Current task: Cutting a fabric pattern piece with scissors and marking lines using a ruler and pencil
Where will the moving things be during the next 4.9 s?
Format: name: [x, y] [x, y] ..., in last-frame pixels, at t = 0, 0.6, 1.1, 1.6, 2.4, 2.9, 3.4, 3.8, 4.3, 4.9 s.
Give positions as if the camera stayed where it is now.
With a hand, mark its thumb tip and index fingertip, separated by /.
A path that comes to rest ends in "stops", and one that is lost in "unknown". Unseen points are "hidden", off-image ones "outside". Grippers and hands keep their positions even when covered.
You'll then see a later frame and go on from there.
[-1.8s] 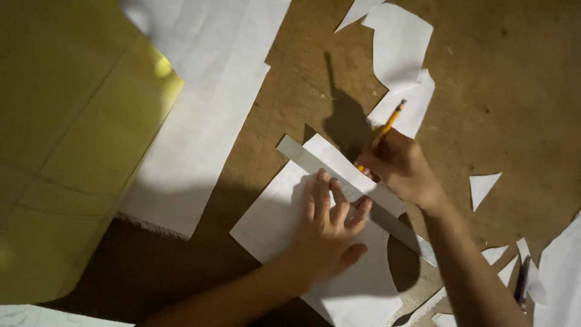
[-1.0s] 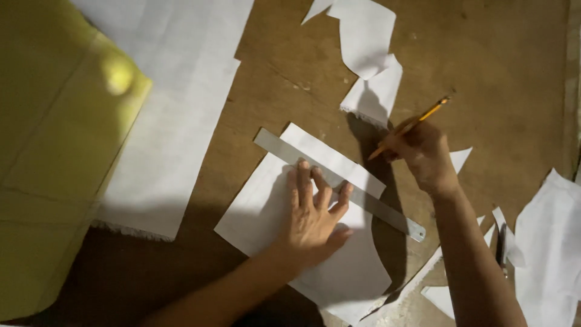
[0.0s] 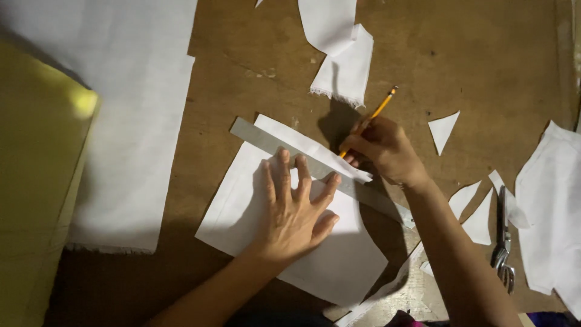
yellow pencil: [369, 121] [410, 131] [375, 183] [460, 252] [456, 237] [428, 203] [439, 173] [433, 167] [434, 167] [434, 172]
steel ruler: [322, 173] [324, 172] [322, 166] [453, 192] [352, 211] [358, 214] [356, 213] [357, 214] [360, 213] [365, 214]
white fabric bodice pattern piece: [290, 211] [291, 212] [294, 208] [313, 192] [313, 197] stops
left hand: [340, 217]/[341, 176] [341, 217]/[339, 176] [325, 245]/[344, 231] [343, 162]/[336, 155] [365, 198]/[378, 157] [355, 199]/[384, 157] [362, 200]/[381, 165] [363, 201]/[382, 152] [366, 204]/[383, 156] [371, 206]/[385, 158]
right hand: [346, 138]/[351, 132] [379, 148]/[377, 152] [375, 210]/[385, 193] [422, 253]/[423, 260] [446, 220]/[449, 225] [414, 188]/[414, 194] [432, 163]/[432, 171] [425, 156]/[424, 160] [427, 157]/[430, 163] [424, 158]/[427, 168]

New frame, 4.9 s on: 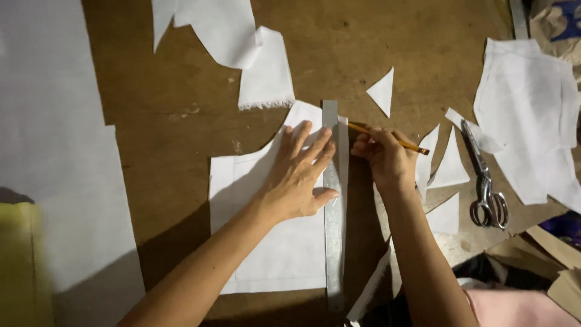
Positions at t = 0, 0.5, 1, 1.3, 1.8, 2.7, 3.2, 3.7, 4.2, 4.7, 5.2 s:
yellow pencil: [387, 139] [392, 187] [391, 156] [392, 175] [396, 191] [394, 194] [394, 197] [395, 252] [408, 259] [395, 261] [411, 165]
steel ruler: [333, 206] [332, 207] [332, 207] [332, 207] [323, 239] [331, 241] [332, 239] [330, 235] [330, 238] [330, 244] [329, 211]
left hand: [337, 197]/[332, 146] [335, 200]/[332, 148] [336, 198]/[334, 148] [335, 198]/[332, 149] [330, 229]/[334, 179] [342, 256]/[336, 194] [341, 265]/[337, 194] [334, 261]/[339, 192] [332, 259]/[338, 192] [336, 262]/[340, 193] [336, 215]/[331, 157]
right hand: [373, 129]/[379, 137] [377, 182]/[377, 183] [375, 148]/[380, 155] [377, 169]/[382, 175] [381, 186]/[379, 185] [379, 188]/[378, 187] [379, 190]/[377, 188] [375, 244]/[376, 255] [399, 261]/[405, 274] [377, 262]/[376, 270] [399, 158]/[405, 166]

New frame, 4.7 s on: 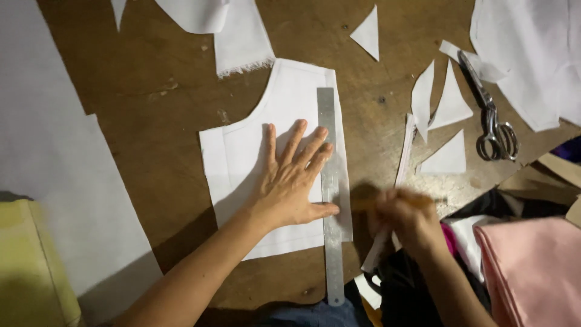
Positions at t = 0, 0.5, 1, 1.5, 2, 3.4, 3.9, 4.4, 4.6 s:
yellow pencil: [398, 202] [402, 102] [382, 82] [381, 84] [378, 88] [375, 89] [376, 81] [344, 155] [381, 142]
steel ruler: [330, 196] [325, 165] [329, 166] [330, 167] [330, 166] [330, 160] [333, 163] [333, 164] [354, 158]
left hand: [339, 213]/[333, 144] [332, 168]/[319, 109] [330, 148]/[322, 102] [333, 148]/[323, 102] [334, 149]/[324, 102] [331, 152]/[323, 100] [334, 152]/[328, 93] [272, 126]/[243, 107] [272, 129]/[252, 118]
right hand: [380, 206]/[380, 214] [389, 97]/[396, 104] [368, 79]/[373, 83] [367, 78]/[365, 81] [363, 80]/[366, 85] [359, 81]/[361, 86] [361, 71]/[366, 82] [334, 198]/[326, 174] [352, 166]/[357, 148]

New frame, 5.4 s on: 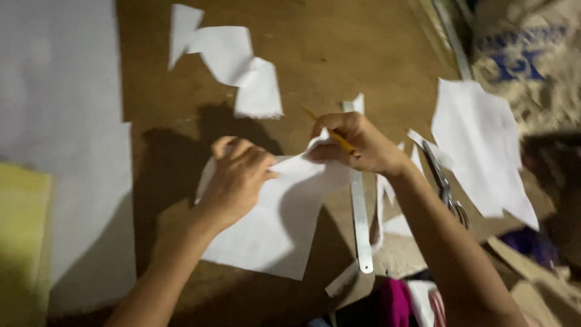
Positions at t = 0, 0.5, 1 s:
yellow pencil: [333, 134] [314, 153] hidden
white fabric bodice pattern piece: [271, 204] [286, 224] [434, 67]
left hand: [277, 175]/[273, 168] [298, 193]/[304, 189] [194, 144]/[180, 107]
right hand: [310, 161]/[310, 144] [323, 204]/[292, 173] [468, 116]/[475, 101]

